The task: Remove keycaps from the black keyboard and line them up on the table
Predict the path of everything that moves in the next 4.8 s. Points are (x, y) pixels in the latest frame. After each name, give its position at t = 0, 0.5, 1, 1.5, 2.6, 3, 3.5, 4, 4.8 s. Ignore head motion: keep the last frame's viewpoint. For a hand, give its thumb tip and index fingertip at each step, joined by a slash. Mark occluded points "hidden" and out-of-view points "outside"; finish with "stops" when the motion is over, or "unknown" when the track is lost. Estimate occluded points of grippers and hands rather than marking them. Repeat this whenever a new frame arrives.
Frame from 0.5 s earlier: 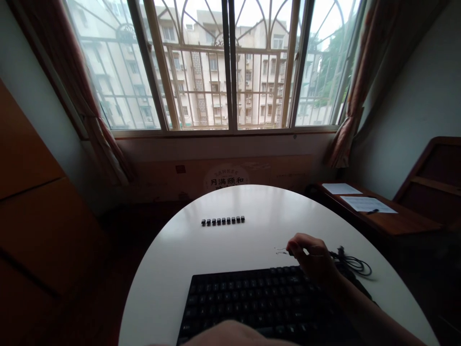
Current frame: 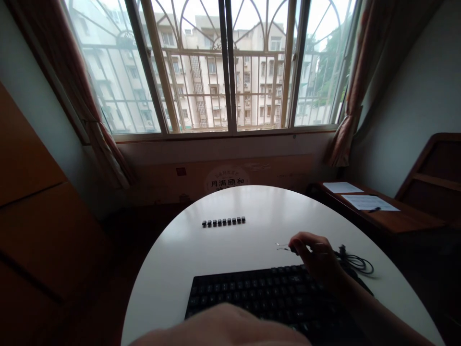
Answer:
wire keycap puller: (292, 248) (290, 234) (287, 249) (284, 252) (283, 250) (285, 245) (287, 249) (280, 248) (283, 251)
right hand: (292, 239)/(293, 252) (291, 241)/(290, 238) (285, 242)/(285, 253) (278, 249)/(281, 256) (278, 245)/(280, 250) (282, 239)/(283, 246) (283, 239)/(284, 247) (276, 240)/(278, 246) (279, 240)/(281, 252)

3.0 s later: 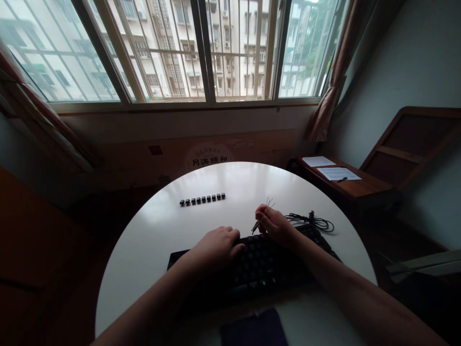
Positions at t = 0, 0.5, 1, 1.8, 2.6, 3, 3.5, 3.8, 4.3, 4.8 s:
wire keycap puller: (259, 220) (260, 224) (254, 223) (256, 225) (258, 231) (266, 225) (257, 239) (259, 235) hidden hidden
black keycap: hidden hidden hidden hidden hidden (252, 232) (240, 234) hidden hidden hidden
left hand: (244, 248)/(238, 246) (245, 248)/(238, 248) (243, 249)/(238, 248) (244, 247)/(239, 246) (244, 247)/(239, 247) (243, 248)/(238, 245) (243, 237)/(241, 241) (241, 233)/(237, 238) (245, 245)/(241, 246) (246, 238)/(244, 243)
right hand: (256, 215)/(258, 221) (257, 215)/(258, 222) (249, 217)/(253, 222) (253, 217)/(255, 227) (253, 228)/(253, 238) (262, 217)/(262, 229) (256, 239)/(253, 246) (258, 234)/(257, 242) (254, 244)/(240, 237) (249, 241)/(243, 236)

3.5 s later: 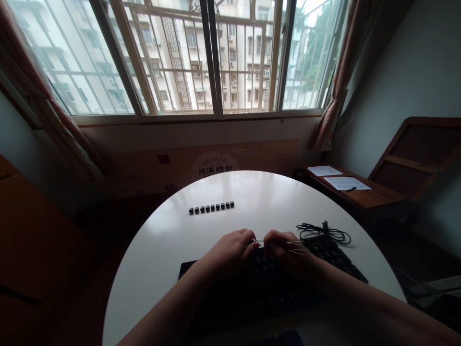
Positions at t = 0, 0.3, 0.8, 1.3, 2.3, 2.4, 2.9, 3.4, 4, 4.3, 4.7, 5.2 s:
wire keycap puller: (273, 246) (275, 242) hidden hidden hidden hidden hidden (261, 206) (282, 227) (284, 225) (286, 231) (285, 235)
black keycap: (254, 241) hidden hidden hidden (240, 205) (237, 205) stops
left hand: (257, 244)/(254, 249) (254, 241)/(250, 245) (260, 253)/(255, 254) (262, 245)/(258, 251) (249, 256)/(241, 259) (249, 256)/(241, 259) (249, 257)/(241, 258) (249, 257)/(242, 259) (250, 253)/(243, 257) stops
right hand: (271, 246)/(268, 254) (273, 241)/(272, 250) (270, 252)/(256, 244) (263, 249)/(258, 243) (241, 207)/(238, 206) (239, 207)/(237, 205) (240, 208)/(237, 205) (256, 193)/(251, 203) (280, 233)/(277, 228) (282, 232)/(276, 221) (285, 230)/(282, 233) (283, 229)/(282, 235)

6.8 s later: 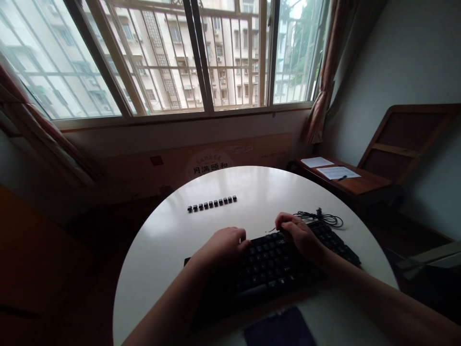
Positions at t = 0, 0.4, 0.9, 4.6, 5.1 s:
right hand: (281, 225)/(280, 231) (283, 222)/(284, 229) (280, 216)/(281, 229) unknown

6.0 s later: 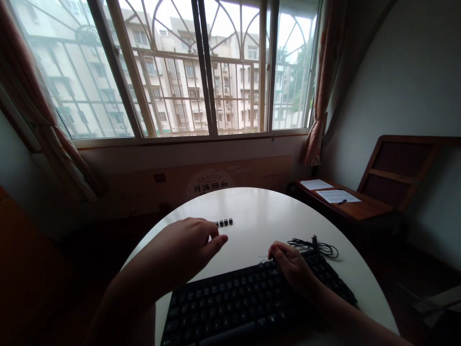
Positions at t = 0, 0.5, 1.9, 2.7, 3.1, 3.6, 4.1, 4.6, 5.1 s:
wire keycap puller: (274, 257) (274, 256) (275, 246) (270, 231) (272, 244) (272, 250) stops
left hand: (226, 235)/(209, 255) (226, 236)/(211, 256) (227, 238)/(205, 254) (214, 248)/(205, 260) (216, 252)/(204, 264) (233, 268)/(222, 278) (237, 272)/(225, 283) stops
right hand: (272, 247)/(271, 261) (272, 246)/(271, 261) (273, 246)/(269, 247) (267, 232)/(257, 225) (269, 240)/(267, 248) (267, 246)/(268, 255) (266, 246)/(268, 255) (268, 247)/(268, 254) (267, 252)/(268, 259)

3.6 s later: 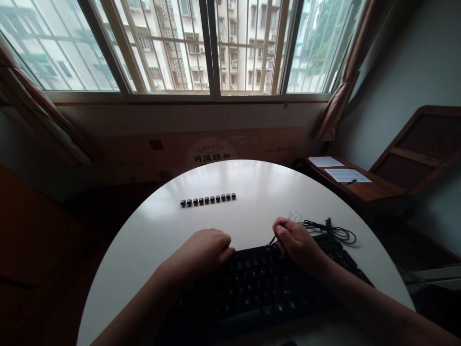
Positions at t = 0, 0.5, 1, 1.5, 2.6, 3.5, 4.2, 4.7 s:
wire keycap puller: (281, 234) (279, 234) (281, 234) (279, 235) (273, 237) (278, 266) (255, 249) hidden
black keycap: hidden hidden hidden (269, 250) (255, 230) hidden (234, 232) (245, 198)
left hand: (234, 250)/(221, 261) (239, 255)/(224, 265) (240, 255)/(225, 264) (240, 255)/(224, 264) (240, 240)/(227, 247) (239, 245)/(235, 251) (238, 237)/(242, 246) (226, 236)/(216, 251)
right hand: (275, 229)/(276, 238) (275, 229)/(276, 238) (277, 231)/(276, 238) (275, 235)/(275, 243) (274, 238)/(268, 243) (287, 278)/(262, 261) (235, 246)/(228, 236) (245, 204)/(243, 202)

